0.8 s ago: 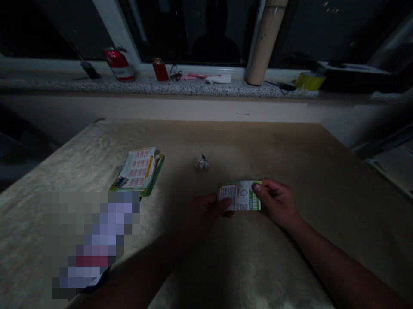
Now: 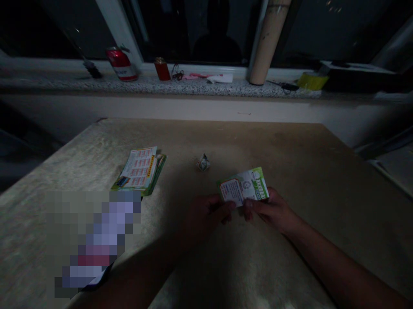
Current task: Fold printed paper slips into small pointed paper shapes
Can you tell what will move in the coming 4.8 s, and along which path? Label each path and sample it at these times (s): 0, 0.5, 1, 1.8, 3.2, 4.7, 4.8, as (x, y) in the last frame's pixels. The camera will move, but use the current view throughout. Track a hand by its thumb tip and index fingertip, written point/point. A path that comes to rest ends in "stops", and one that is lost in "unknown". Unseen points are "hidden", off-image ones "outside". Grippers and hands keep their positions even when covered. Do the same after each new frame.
green and white printed paper slip: (244, 188) (241, 192) (258, 178) (236, 182) (230, 181) (250, 202) (250, 203)
left hand: (233, 203)/(229, 217) (240, 212)/(241, 214) (227, 202)/(224, 209) (228, 199)/(223, 212) (234, 202)/(234, 215) (235, 216)/(237, 230) (229, 210)/(229, 230)
right hand: (246, 204)/(245, 208) (242, 210)/(246, 215) (255, 194)/(258, 200) (255, 192)/(257, 200) (246, 199)/(242, 196) (268, 196)/(265, 203) (267, 197)/(266, 206)

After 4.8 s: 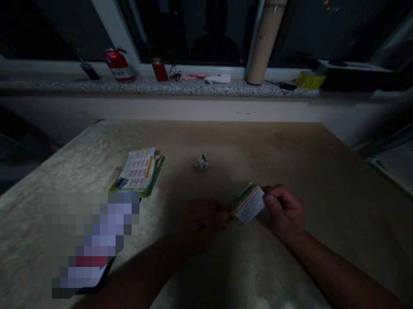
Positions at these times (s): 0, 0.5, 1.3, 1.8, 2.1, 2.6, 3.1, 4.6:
green and white printed paper slip: (248, 203) (235, 223) (236, 213) (237, 213) (236, 213) (239, 216) (238, 214) (237, 206)
left hand: (227, 211)/(227, 230) (237, 212)/(237, 214) (232, 207)/(234, 207) (231, 208)/(235, 207) (230, 209)/(230, 208) (237, 215)/(237, 212) (235, 212)/(238, 213) (230, 207)/(232, 208)
right hand: (265, 197)/(264, 206) (245, 216)/(247, 222) (244, 209)/(240, 206) (243, 208)/(240, 205) (244, 209)/(240, 205) (243, 214)/(242, 214) (242, 213)/(240, 213) (245, 208)/(243, 207)

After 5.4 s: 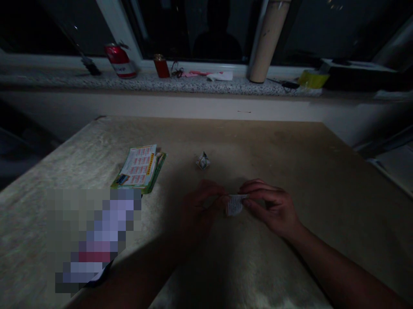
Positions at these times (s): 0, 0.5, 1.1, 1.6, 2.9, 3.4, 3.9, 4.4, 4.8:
green and white printed paper slip: (236, 203) (231, 197) (223, 189) (240, 211) (225, 198) (228, 205) (237, 205) (234, 196) (230, 192)
left hand: (227, 197)/(228, 199) (222, 190)/(222, 191) (214, 182)/(212, 181) (232, 198)/(230, 201) (219, 181)/(218, 189) (224, 187)/(224, 191) (228, 198)/(229, 184) (222, 191)/(221, 192) (223, 196)/(223, 198)
right hand: (245, 203)/(242, 202) (241, 202)/(240, 205) (238, 204)/(240, 206) (241, 196)/(250, 213) (242, 199)/(239, 205) (238, 202)/(239, 208) (245, 197)/(245, 204) (255, 188)/(254, 187) (235, 214)/(229, 210)

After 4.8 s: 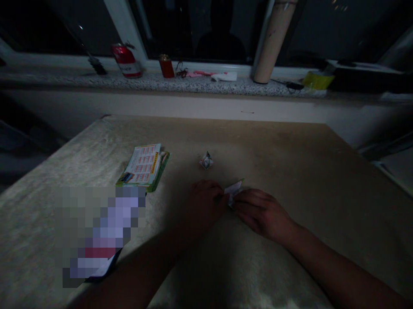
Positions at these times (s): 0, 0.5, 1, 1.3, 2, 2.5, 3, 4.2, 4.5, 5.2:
green and white printed paper slip: (233, 191) (233, 191) (236, 187) (235, 185) (241, 182) (242, 181) (243, 182) (243, 180) (244, 180) (239, 188)
left hand: (226, 195)/(225, 197) (226, 193)/(226, 195) (229, 192)/(228, 191) (228, 191)/(227, 189) (240, 207)/(243, 198) (249, 219)/(246, 197) (252, 223)/(251, 199) (243, 213)/(239, 190) (238, 203)/(238, 186) (229, 196)/(231, 199)
right hand: (237, 213)/(232, 209) (238, 200)/(235, 203) (239, 191)/(236, 194) (240, 191)/(238, 195) (248, 186)/(248, 191) (248, 185)/(249, 191) (249, 185)/(250, 192) (250, 184)/(251, 192) (250, 191)/(249, 192) (247, 201)/(245, 202)

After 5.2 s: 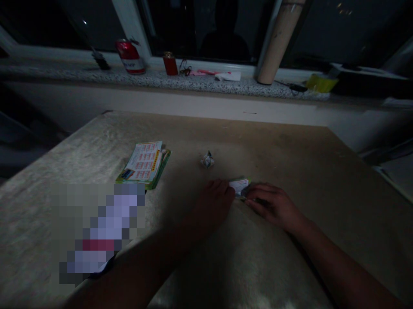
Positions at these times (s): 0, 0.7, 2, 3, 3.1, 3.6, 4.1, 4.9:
left hand: (229, 197)/(231, 199) (234, 197)/(234, 191) (254, 229)/(245, 200) (254, 229)/(249, 199) (254, 230)/(249, 199) (254, 230)/(249, 200) (255, 230)/(248, 197) (261, 233)/(248, 196)
right hand: (248, 202)/(245, 202) (248, 193)/(248, 201) (250, 188)/(250, 195) (250, 188)/(250, 193) (250, 188)/(250, 193) (253, 186)/(254, 192) (255, 188)/(252, 188) (256, 189)/(251, 190)

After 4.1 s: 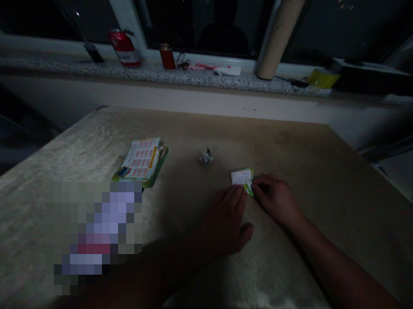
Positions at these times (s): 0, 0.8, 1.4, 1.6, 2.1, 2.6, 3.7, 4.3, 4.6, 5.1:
left hand: (254, 228)/(248, 195) (260, 231)/(248, 194) (261, 231)/(247, 194) (261, 231)/(247, 194) (261, 231)/(247, 194) (259, 231)/(247, 194) (247, 227)/(239, 200) (246, 217)/(239, 189) (247, 215)/(240, 191) (249, 219)/(246, 195)

